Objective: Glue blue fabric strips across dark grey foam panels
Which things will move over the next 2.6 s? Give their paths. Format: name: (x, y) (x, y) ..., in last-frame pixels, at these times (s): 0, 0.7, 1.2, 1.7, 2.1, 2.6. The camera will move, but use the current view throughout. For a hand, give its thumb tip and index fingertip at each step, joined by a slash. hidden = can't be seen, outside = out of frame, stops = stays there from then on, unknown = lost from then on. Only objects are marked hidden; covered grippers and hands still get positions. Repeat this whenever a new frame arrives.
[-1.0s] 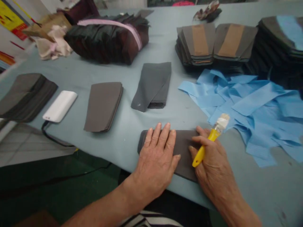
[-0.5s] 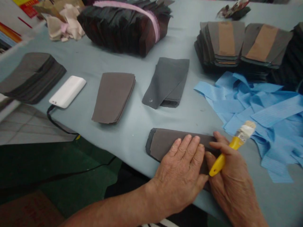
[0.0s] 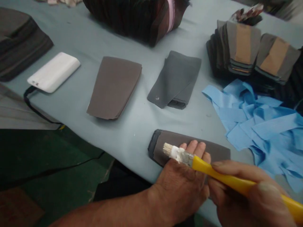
yellow-handled glue brush: (232, 182) (214, 157) (211, 164) (220, 158) (281, 173) outside
left hand: (208, 177)/(207, 154) (194, 157)/(202, 146) (209, 176)/(212, 152) (206, 172)/(211, 151) (216, 186)/(208, 155) (213, 179)/(208, 152)
right hand: (256, 186)/(218, 169) (200, 139)/(190, 156) (195, 146)/(186, 163) (206, 144)/(192, 151) (291, 160)/(265, 166) outside/(298, 179)

